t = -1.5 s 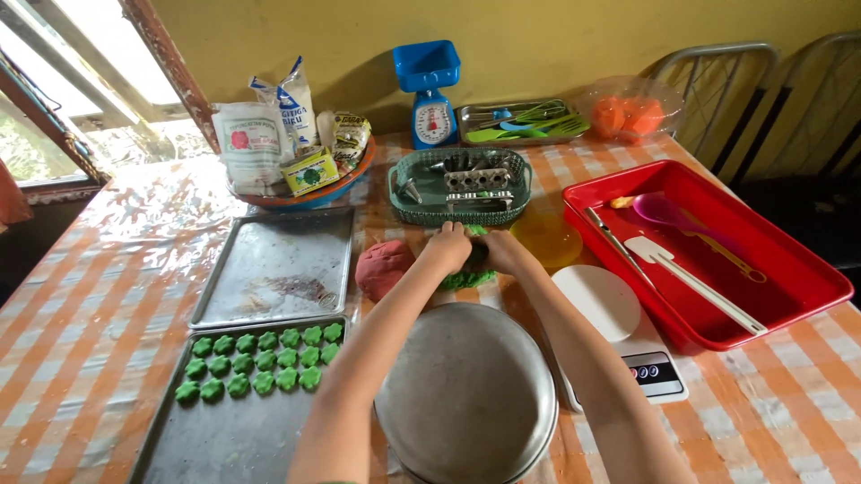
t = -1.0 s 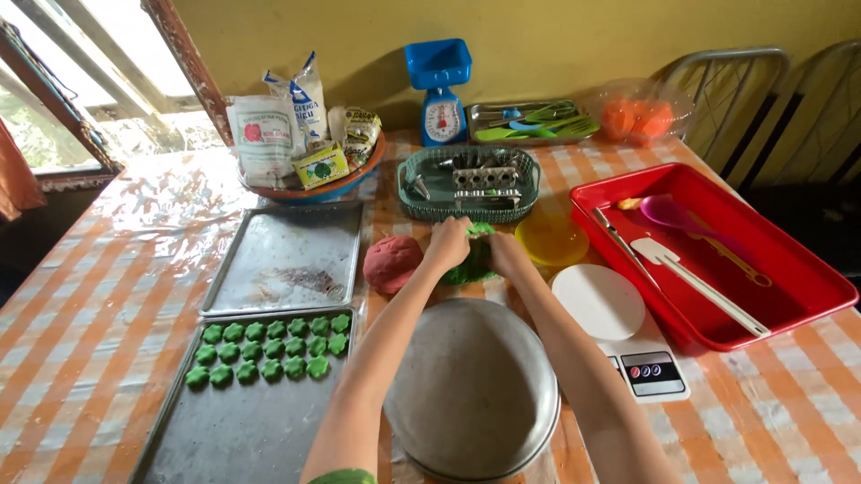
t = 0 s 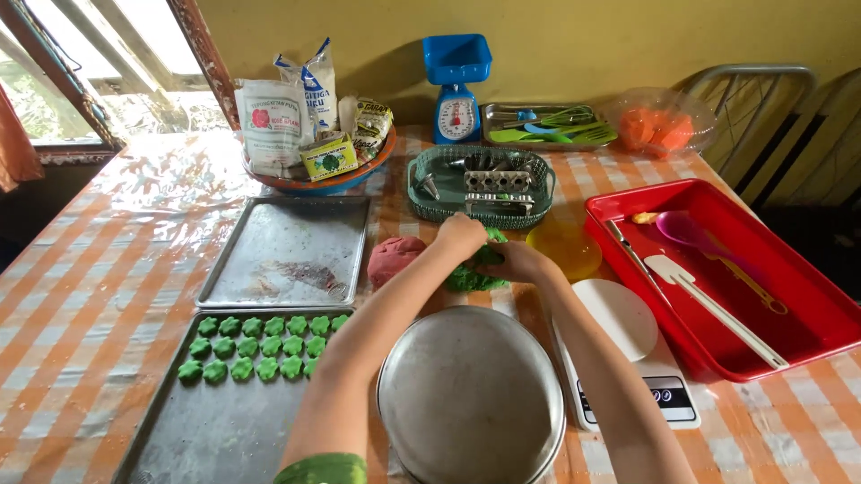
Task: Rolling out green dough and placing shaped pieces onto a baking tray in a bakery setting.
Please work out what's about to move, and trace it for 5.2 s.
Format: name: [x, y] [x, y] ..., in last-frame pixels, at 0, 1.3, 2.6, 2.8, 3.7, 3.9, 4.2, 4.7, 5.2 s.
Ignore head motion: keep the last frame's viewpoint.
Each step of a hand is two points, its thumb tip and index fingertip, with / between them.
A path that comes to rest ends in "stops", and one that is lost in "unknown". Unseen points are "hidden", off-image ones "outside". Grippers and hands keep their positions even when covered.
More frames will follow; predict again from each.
small green dough piece: hidden hidden [481, 405] [497, 376] [505, 348] [507, 342] hidden hidden hidden
left hand: [466, 241]/[466, 240] [499, 229]/[503, 236] [474, 462]/[438, 384] [474, 466]/[440, 389] [468, 462]/[440, 386] [474, 464]/[438, 387] stops
right hand: [472, 271]/[483, 251] [498, 219]/[484, 226] [462, 406]/[445, 360] [479, 337]/[474, 300] [442, 448]/[415, 391] [481, 319]/[485, 291] [449, 402]/[448, 348] [401, 387]/[399, 340] [419, 363]/[418, 327]

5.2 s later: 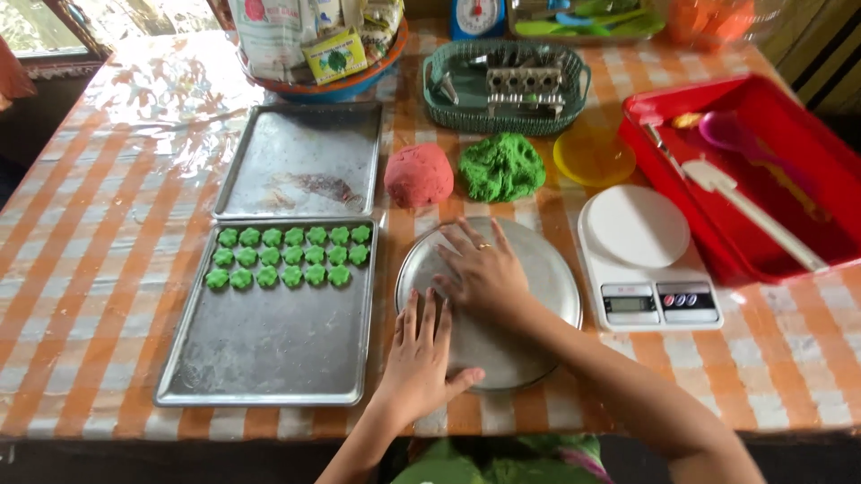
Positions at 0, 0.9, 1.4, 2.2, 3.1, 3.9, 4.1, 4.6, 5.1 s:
small green dough piece: hidden [505, 282] [498, 277] [506, 265] [498, 289] [505, 268] [483, 276] [505, 252] [478, 280]
right hand: [433, 278]/[431, 242] [480, 270]/[481, 229] [486, 271]/[477, 232] [489, 258]/[490, 259] [484, 265]/[478, 234] [470, 229]/[469, 195] [413, 237]/[414, 206] [472, 206]/[474, 184] [442, 288]/[432, 229]

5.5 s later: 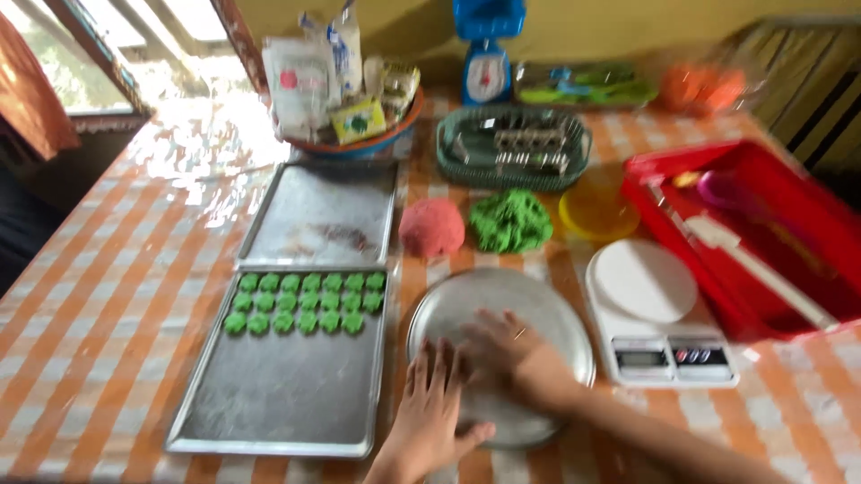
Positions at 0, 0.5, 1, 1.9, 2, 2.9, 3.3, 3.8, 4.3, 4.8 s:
small green dough piece: [493, 323] [496, 316] [521, 311] [511, 310] [510, 310] [493, 362] hidden hidden hidden [493, 327]
right hand: [482, 371]/[462, 345] [469, 296]/[479, 299] [480, 288]/[484, 243] [469, 361]/[466, 291] [485, 297]/[478, 269] [459, 378]/[452, 316] [437, 326]/[420, 286] [427, 328]/[429, 309] [444, 338]/[447, 315] [483, 340]/[480, 315]

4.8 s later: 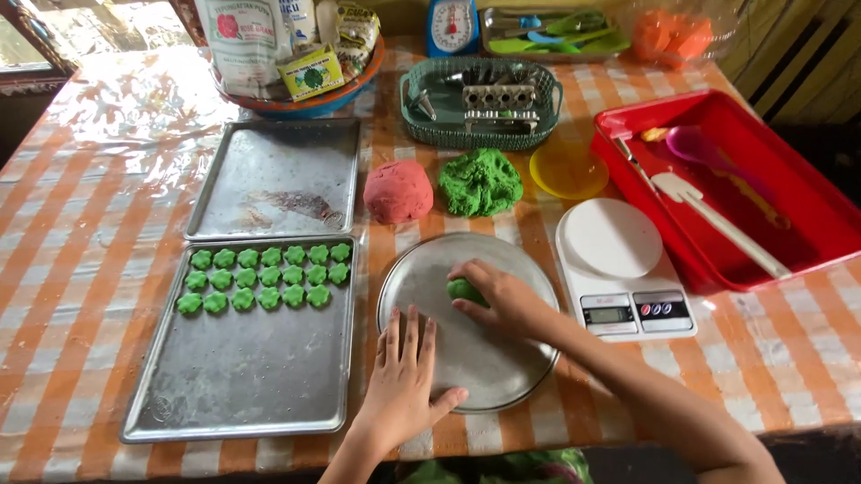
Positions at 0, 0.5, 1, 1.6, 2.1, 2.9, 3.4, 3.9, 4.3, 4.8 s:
small green dough piece: [465, 292] [459, 311] [467, 302] [475, 292] [474, 292] [472, 292] [469, 293] [466, 293] [471, 288] [477, 283]
right hand: [455, 306]/[451, 280] [434, 319]/[418, 283] [454, 302]/[450, 297] [449, 291]/[441, 248] [428, 345]/[409, 285] [411, 269]/[398, 225] [457, 281]/[427, 259] [462, 293]/[454, 278] [412, 309]/[410, 268] [473, 252]/[449, 217]

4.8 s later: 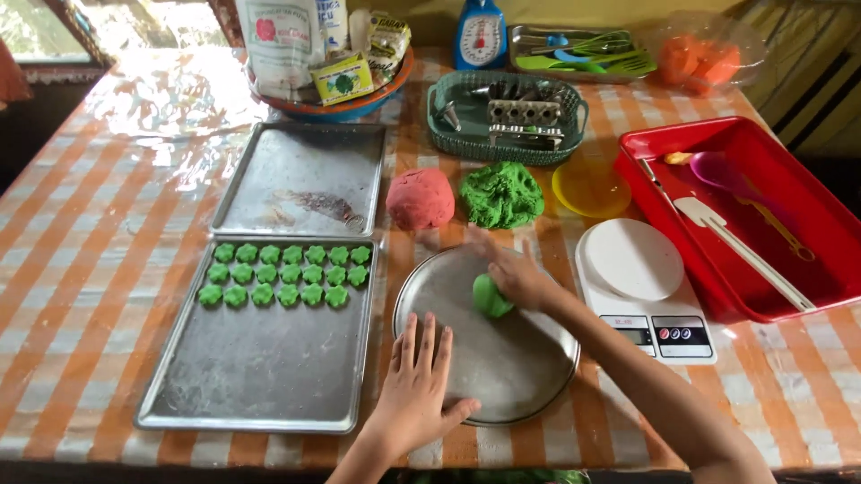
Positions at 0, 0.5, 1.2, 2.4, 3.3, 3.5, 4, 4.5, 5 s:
small green dough piece: [492, 294] [484, 298] hidden [478, 301] [480, 278] [484, 293] [469, 279] [487, 288] [485, 286]
steel rolling pin: [661, 190] [661, 190] [661, 190] [664, 206] [544, 272] [544, 274] [537, 274] stops
white spatula: [741, 251] [741, 251] [741, 251] [755, 246] [717, 203] stops
left hand: [480, 403]/[448, 330] [478, 403]/[447, 331] [478, 400]/[447, 330] [474, 404]/[440, 329] [502, 294]/[493, 273] [494, 291]/[487, 276] [492, 283]/[483, 281] [500, 304]/[503, 282] [496, 294]/[519, 275]
right hand: [492, 263]/[469, 227] [493, 293]/[463, 283] [462, 280]/[447, 260] [705, 251]/[688, 247] [532, 283]/[525, 285] [532, 286]/[524, 288] [525, 290]/[518, 296] [520, 296]/[515, 296] [521, 297]/[516, 300]

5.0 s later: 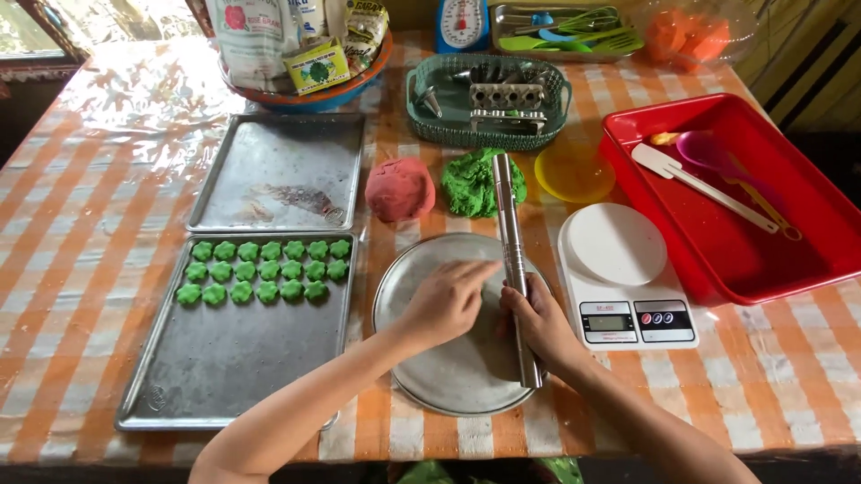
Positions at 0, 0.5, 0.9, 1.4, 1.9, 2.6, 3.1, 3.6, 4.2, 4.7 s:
small green dough piece: [469, 280] [467, 278] [466, 287] [465, 298] [474, 277] [466, 278] stops
steel rolling pin: [515, 269] [513, 271] [504, 270] [515, 266] [518, 260] [475, 260] [471, 279] [469, 276] [466, 249] [469, 276]
left hand: [480, 288]/[503, 268] [495, 277]/[481, 276] [476, 310]/[481, 303] [471, 312]/[486, 286] [502, 279]/[491, 266] [460, 262]/[452, 194] [435, 295]/[441, 262] [448, 290]/[440, 261] [435, 230]/[423, 248] [446, 290]/[434, 247]
right hand: [505, 290]/[501, 293] [506, 296]/[501, 293] [498, 294]/[502, 287] [513, 286]/[513, 284] [503, 280]/[501, 280] [511, 289]/[517, 260] [501, 299]/[503, 275] [486, 275]/[491, 241] [480, 222]/[492, 227] [494, 283]/[493, 253]

